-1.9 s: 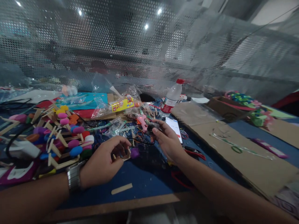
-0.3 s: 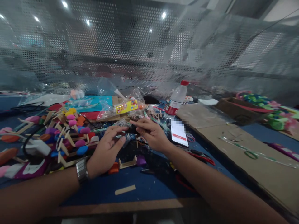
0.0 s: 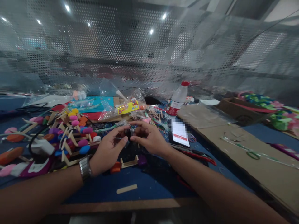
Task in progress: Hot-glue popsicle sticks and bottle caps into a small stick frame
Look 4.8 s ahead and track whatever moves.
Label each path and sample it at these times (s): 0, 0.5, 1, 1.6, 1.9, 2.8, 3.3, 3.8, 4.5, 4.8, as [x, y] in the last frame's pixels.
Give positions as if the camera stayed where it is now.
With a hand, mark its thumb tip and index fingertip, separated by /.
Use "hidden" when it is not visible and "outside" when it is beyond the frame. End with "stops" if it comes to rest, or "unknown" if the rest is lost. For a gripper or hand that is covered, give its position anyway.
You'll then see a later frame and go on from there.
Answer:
left hand: [128, 136]/[130, 127] [129, 136]/[130, 129] [129, 137]/[132, 128] [130, 138]/[132, 128] [130, 138]/[132, 128] [131, 140]/[133, 130] stops
right hand: [129, 139]/[128, 126] [128, 140]/[130, 141] [128, 140]/[131, 141] [128, 144]/[132, 141] [128, 144]/[132, 141] [127, 152]/[134, 140] [128, 150]/[134, 142] [129, 147]/[134, 142] [129, 147]/[132, 143] [129, 145]/[132, 144]

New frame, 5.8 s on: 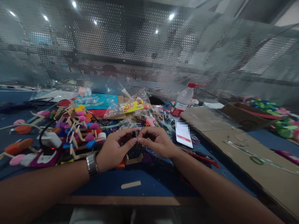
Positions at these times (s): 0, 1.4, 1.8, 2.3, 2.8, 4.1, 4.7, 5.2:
black clay in clear plastic packet: [135, 134] [136, 136] [136, 134] [136, 135] [135, 139] [130, 136] [127, 134] [128, 132]
left hand: [137, 138]/[139, 130] [135, 138]/[133, 146] [135, 138]/[132, 148] [135, 139]/[130, 149] [132, 139]/[126, 149] [141, 146]/[139, 128] [136, 136]/[135, 127] [133, 136]/[133, 123]
right hand: [137, 139]/[140, 142] [135, 144]/[140, 145] [139, 142]/[142, 148] [139, 143]/[144, 148] [140, 140]/[145, 147] [139, 136]/[142, 143] [139, 135]/[139, 134] [139, 132]/[138, 133]

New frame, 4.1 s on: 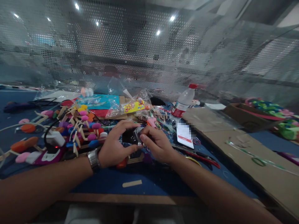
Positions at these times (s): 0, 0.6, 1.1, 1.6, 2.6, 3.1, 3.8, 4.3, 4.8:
black clay in clear plastic packet: [131, 136] [129, 133] [130, 132] [135, 133] [136, 137] [136, 140] [137, 137] [140, 138] [139, 141]
left hand: [143, 145]/[140, 128] [138, 135]/[137, 127] [135, 135]/[135, 123] [131, 128]/[130, 126] [131, 128]/[129, 132] [135, 132]/[132, 137] [132, 127]/[129, 133] [136, 132]/[138, 139] [139, 138]/[140, 145]
right hand: [140, 135]/[144, 142] [140, 135]/[141, 133] [140, 131]/[140, 133] [142, 129]/[143, 134] [146, 130]/[146, 139] [142, 135]/[147, 144] [144, 131]/[152, 142] [146, 134]/[152, 144] [143, 141]/[144, 148]

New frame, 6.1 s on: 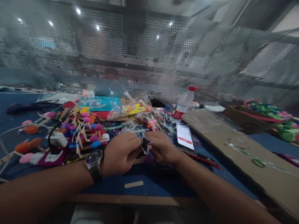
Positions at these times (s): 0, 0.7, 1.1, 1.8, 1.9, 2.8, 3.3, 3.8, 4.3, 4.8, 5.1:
black clay in clear plastic packet: [145, 144] [143, 139] [142, 138] [142, 139] [143, 139] [142, 142] [139, 138] stops
left hand: [142, 146]/[137, 156] [140, 140]/[135, 149] [136, 133]/[134, 143] [135, 135]/[134, 145] [137, 136]/[135, 145] [138, 140]/[135, 149] [132, 133]/[133, 142] [136, 137]/[133, 148] [136, 138]/[132, 149] [135, 135]/[133, 145] [136, 140]/[133, 151]
right hand: [147, 148]/[150, 153] [145, 141]/[148, 149] [149, 135]/[154, 145] [148, 135]/[153, 145] [149, 135]/[154, 145] [146, 141]/[150, 150] [147, 140]/[151, 149] [146, 140]/[155, 150] [146, 141]/[152, 152] [150, 135]/[156, 147] [145, 139]/[151, 149]

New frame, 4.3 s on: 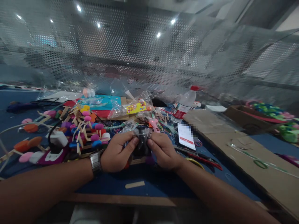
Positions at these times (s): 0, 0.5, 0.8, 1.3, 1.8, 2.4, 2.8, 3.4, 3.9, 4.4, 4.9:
black clay in clear plastic packet: [143, 141] [144, 138] [142, 139] [142, 135] [142, 139] [133, 126] [140, 137] [143, 137] [143, 130] [142, 131] [136, 126]
left hand: [138, 138]/[134, 149] [136, 135]/[135, 145] [138, 140]/[134, 150] [134, 134]/[132, 144] [138, 140]/[137, 148] [128, 128]/[123, 139] [136, 134]/[128, 146] [139, 139]/[143, 148] [134, 132]/[132, 143] [141, 133]/[146, 136] [134, 127]/[130, 140]
right hand: [148, 141]/[155, 152] [152, 135]/[158, 147] [147, 138]/[153, 150] [150, 134]/[156, 146] [144, 140]/[150, 150] [157, 127]/[159, 142] [148, 136]/[153, 146] [146, 139]/[151, 150] [151, 132]/[157, 144] [146, 132]/[152, 143] [151, 130]/[152, 142]

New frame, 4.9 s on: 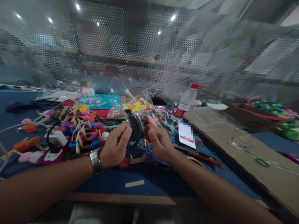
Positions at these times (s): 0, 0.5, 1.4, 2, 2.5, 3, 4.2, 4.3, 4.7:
black clay in clear plastic packet: [135, 126] [141, 127] [142, 121] [139, 120] [138, 119] [139, 122] [137, 124] [137, 125] [139, 122]
left hand: [133, 127]/[129, 140] [138, 131]/[140, 139] [135, 125]/[135, 135] [136, 126]/[140, 134] [133, 124]/[133, 134] [135, 127]/[134, 138] [140, 129]/[134, 142] [140, 129]/[131, 143] [137, 128]/[131, 143]
right hand: [149, 129]/[151, 142] [149, 130]/[154, 142] [150, 127]/[155, 139] [152, 126]/[152, 138] [147, 130]/[151, 141] [147, 132]/[152, 144] [146, 132]/[150, 142] stops

